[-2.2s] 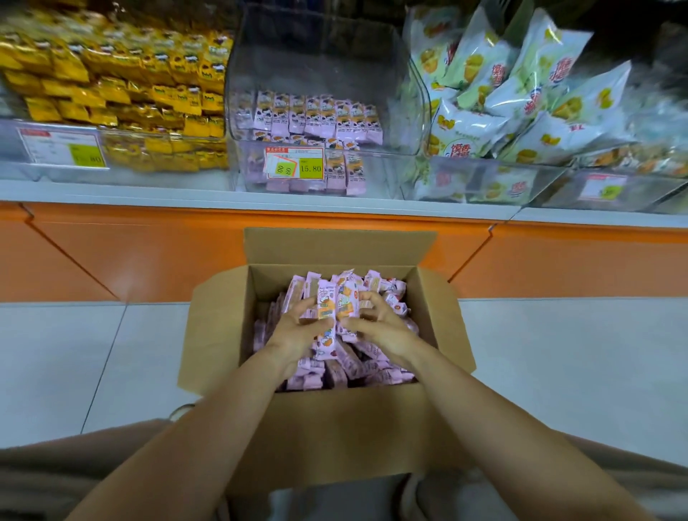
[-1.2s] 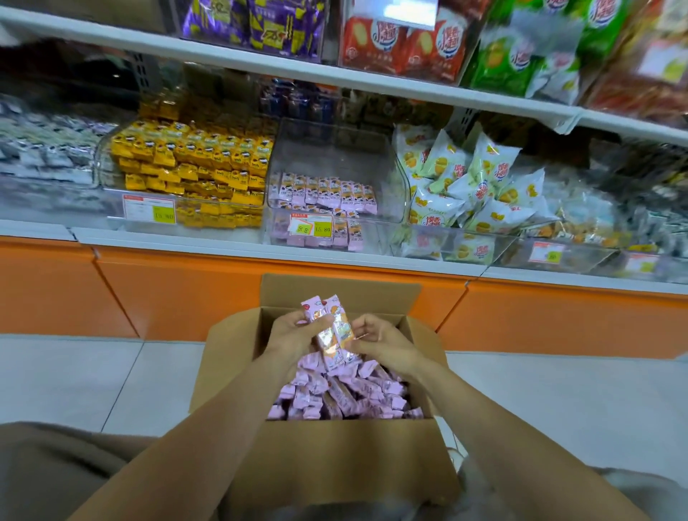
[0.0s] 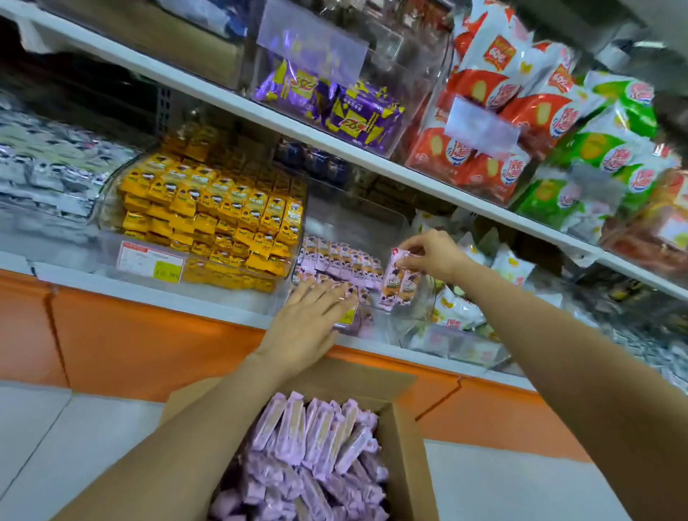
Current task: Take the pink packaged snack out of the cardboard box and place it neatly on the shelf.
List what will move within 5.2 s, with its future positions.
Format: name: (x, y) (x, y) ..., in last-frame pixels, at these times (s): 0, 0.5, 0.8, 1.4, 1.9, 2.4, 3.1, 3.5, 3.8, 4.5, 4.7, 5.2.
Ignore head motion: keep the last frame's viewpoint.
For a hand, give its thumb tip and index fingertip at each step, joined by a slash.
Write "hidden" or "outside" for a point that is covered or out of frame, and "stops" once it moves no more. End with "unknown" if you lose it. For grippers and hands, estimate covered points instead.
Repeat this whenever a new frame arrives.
pair of pink snack packs: (400, 281) (383, 291) (384, 296) (380, 298) (379, 301) (382, 322) stops
pair of pink snack packs: hidden hidden hidden hidden hidden hidden hidden (375, 491) (348, 452) (317, 428) (314, 419) (326, 433)
left hand: (328, 334)/(349, 299) (323, 327)/(346, 296) (323, 324)/(347, 296) (322, 323)/(347, 295) (321, 322)/(348, 296) (318, 400)/(325, 389) outside (353, 501)/(336, 473) (344, 462)/(337, 469) (341, 422)/(327, 422) (338, 414)/(321, 415) (330, 434)/(329, 435)
right hand: (397, 263)/(398, 254) (373, 276)/(382, 271) (378, 279)/(387, 285) (386, 307)/(374, 288) (391, 306)/(371, 290) (362, 359)/(357, 365) outside/(360, 509) (387, 485)/(393, 482) (360, 454)/(369, 456) (339, 441)/(353, 463) (331, 438)/(339, 442) (324, 456)/(331, 422)

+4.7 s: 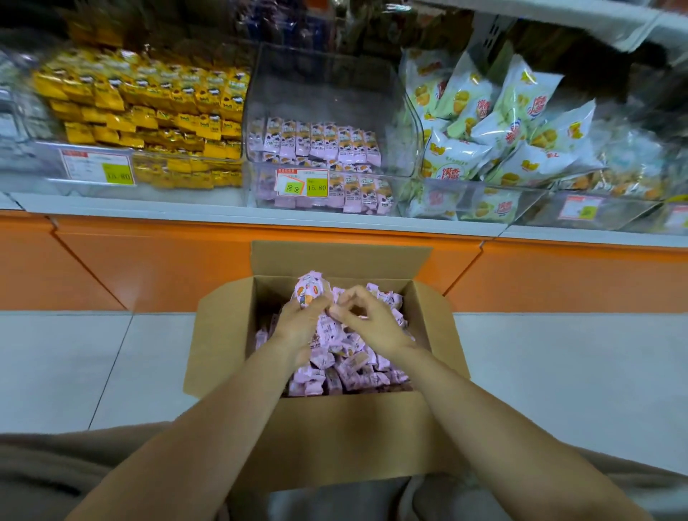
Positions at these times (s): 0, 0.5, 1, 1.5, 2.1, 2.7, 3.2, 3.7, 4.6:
pair of pink snack packs: (313, 295) (328, 306) (328, 283) (328, 291) (315, 315) (314, 256) (273, 171) (288, 173) (231, 118)
pink snack pack: hidden hidden hidden hidden (364, 330) (352, 263) (335, 169) (337, 148) (280, 128)
left hand: (335, 287)/(327, 295) (330, 306)/(334, 309) (328, 291)/(328, 291) (343, 307)/(337, 300) (329, 325)/(323, 321) (328, 275)/(334, 262) (280, 180)/(283, 170) (294, 183)/(301, 173) (230, 111)/(235, 111)
right hand: (330, 308)/(339, 311) (325, 323)/(332, 296) (338, 296)/(331, 286) (348, 307)/(344, 294) (365, 331)/(369, 331) (346, 280)/(375, 284) (362, 161)/(357, 153) (313, 159)/(347, 143) (272, 143)/(279, 135)

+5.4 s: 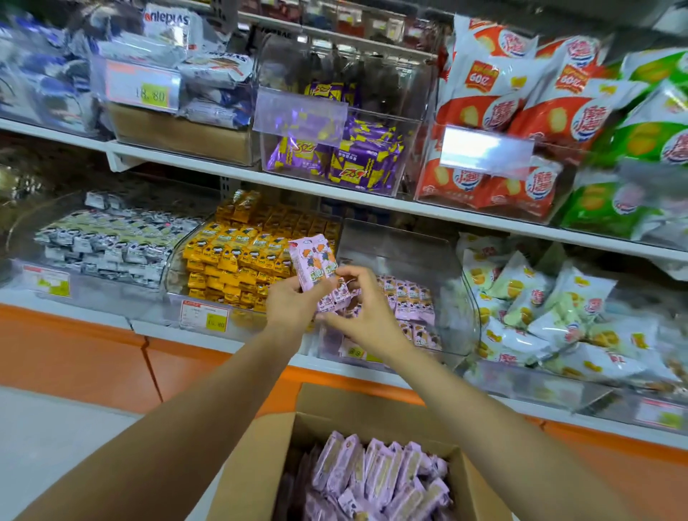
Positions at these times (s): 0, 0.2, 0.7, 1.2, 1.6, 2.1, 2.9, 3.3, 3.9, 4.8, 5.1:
pair of pink snack packs: (319, 273) (329, 263) (378, 274) (375, 282) (362, 281) stops
pink snack pack: hidden hidden hidden hidden hidden hidden (369, 507) (342, 494) (350, 495) (375, 513) (356, 495)
pair of pink snack packs: hidden hidden hidden hidden hidden hidden hidden hidden (390, 512) outside (374, 503)
left hand: (334, 281)/(331, 282) (347, 267)/(340, 283) (342, 307)/(338, 274) (337, 308)/(335, 277) (350, 453)/(352, 444) outside (377, 513)/(356, 495) (350, 504)/(338, 495) (351, 505)/(346, 498) outside/(376, 511) (366, 516)/(359, 505)
right hand: (318, 314)/(335, 272) (332, 299)/(345, 266) (372, 284)/(389, 272) (367, 280)/(374, 267) (387, 415)/(387, 425) outside outside (372, 507)/(375, 484) (392, 510)/(386, 497) (394, 502)/(395, 485) (394, 467)/(393, 466)

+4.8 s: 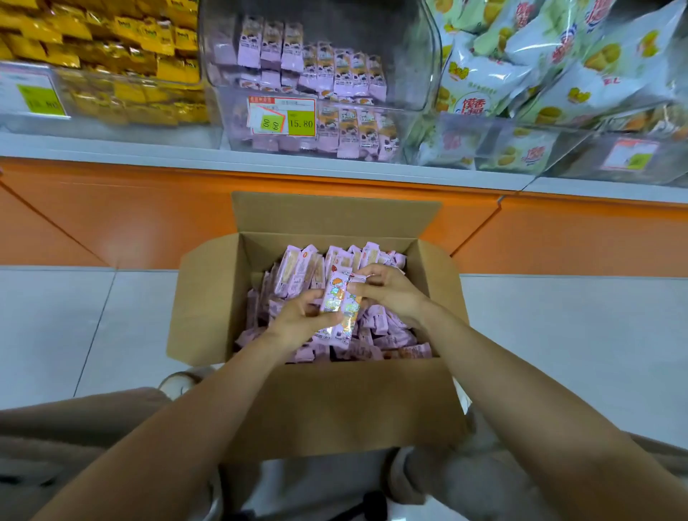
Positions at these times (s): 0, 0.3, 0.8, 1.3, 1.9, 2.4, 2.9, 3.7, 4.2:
pink snack pack: (332, 301) (315, 292) (288, 278) (300, 268) (274, 237) (274, 152) (225, 51) (229, 29) (266, 25)
pair of pink snack packs: (350, 305) (332, 296) (309, 279) (332, 266) (314, 232) (319, 138) (328, 8) (318, 41) (321, 53)
left hand: (340, 318)/(334, 300) (325, 305)/(319, 299) (302, 286)/(297, 282) (319, 278)/(317, 276) (303, 250)/(300, 245) (308, 160)/(292, 156) (253, 57)/(240, 63) (252, 45)/(221, 20) (301, 14)/(291, 61)
right hand: (349, 288)/(351, 277) (349, 263)/(350, 263) (340, 270)/(348, 259) (340, 256)/(336, 264) (317, 256)/(336, 234) (308, 184)/(340, 133) (326, 29)/(351, 21) (311, 44)/(334, 28) (279, 86)/(287, 29)

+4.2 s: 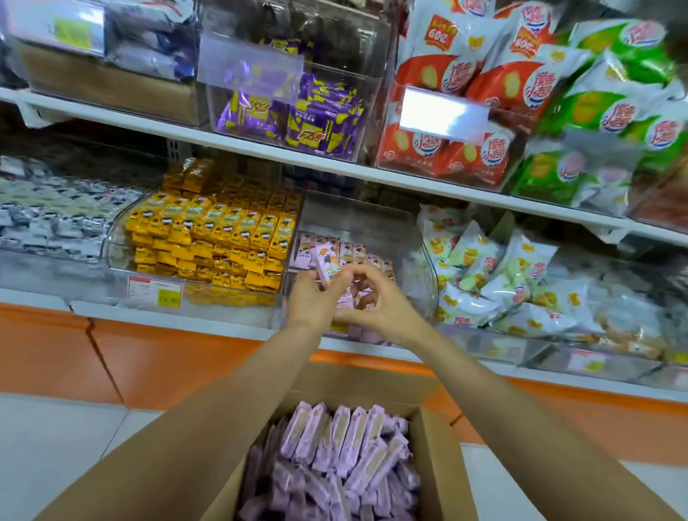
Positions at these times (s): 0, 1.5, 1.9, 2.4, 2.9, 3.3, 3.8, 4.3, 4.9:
pink snack pack: (328, 269) (372, 269) stops
pair of pink snack packs: hidden hidden hidden (334, 469) (343, 458) (341, 450) (349, 446) (336, 443) (345, 411)
pink snack pack: hidden hidden hidden (337, 503) (331, 487) (323, 481) (325, 481) (309, 472) (312, 428)
left hand: (352, 270)/(339, 285) outside/(304, 495) outside (292, 504)/(288, 493) (338, 473)/(335, 471) (339, 479)/(329, 462) (337, 472)/(336, 458) (327, 459)/(321, 460) (332, 414)/(315, 412)
right hand: (334, 310)/(342, 275) (337, 492)/(333, 477) outside/(291, 487) (344, 479)/(344, 451) (347, 483)/(348, 467) (351, 483)/(346, 468) (360, 465)/(362, 442) (357, 467)/(355, 448) (335, 453)/(349, 422)

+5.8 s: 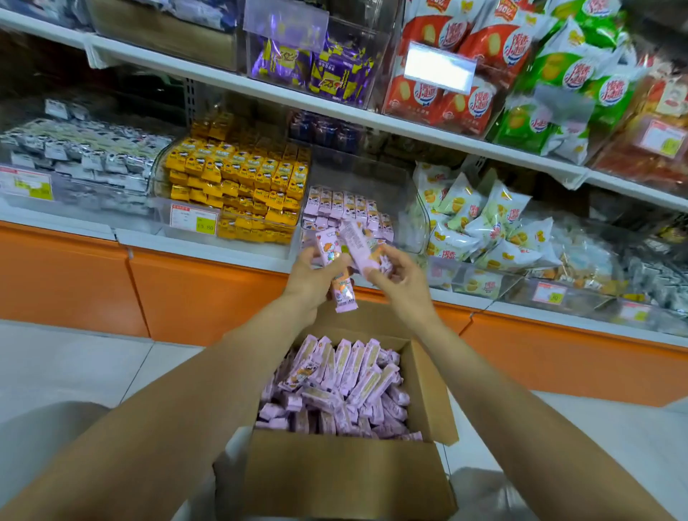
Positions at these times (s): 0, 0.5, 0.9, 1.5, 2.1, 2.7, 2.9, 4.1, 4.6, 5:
pair of pink snack packs: (365, 249) (389, 204) (382, 215) (382, 218) (381, 221) hidden hidden hidden hidden hidden
pink snack pack: (337, 270) (328, 216) (321, 219) (323, 222) (323, 222) (358, 205) (394, 228) (393, 247) stops
bunch of pink snack packs: hidden hidden hidden hidden hidden hidden hidden (329, 356) (314, 355) (307, 359)
left hand: (347, 254)/(336, 253) (335, 224)/(326, 217) (328, 217)/(315, 213) (325, 222)/(316, 213) (326, 221)/(319, 216) (356, 229)/(352, 203) (341, 269)/(348, 232) (283, 403)/(280, 374) (285, 386)/(280, 362) (285, 385)/(280, 363)
right hand: (366, 268)/(380, 245) (383, 211)/(406, 205) (381, 223)/(394, 208) (391, 228)/(396, 217) (378, 228)/(385, 215) (360, 204)/(360, 207) (388, 225)/(398, 210) (334, 369)/(333, 357) (303, 369)/(326, 345) (293, 367)/(307, 347)

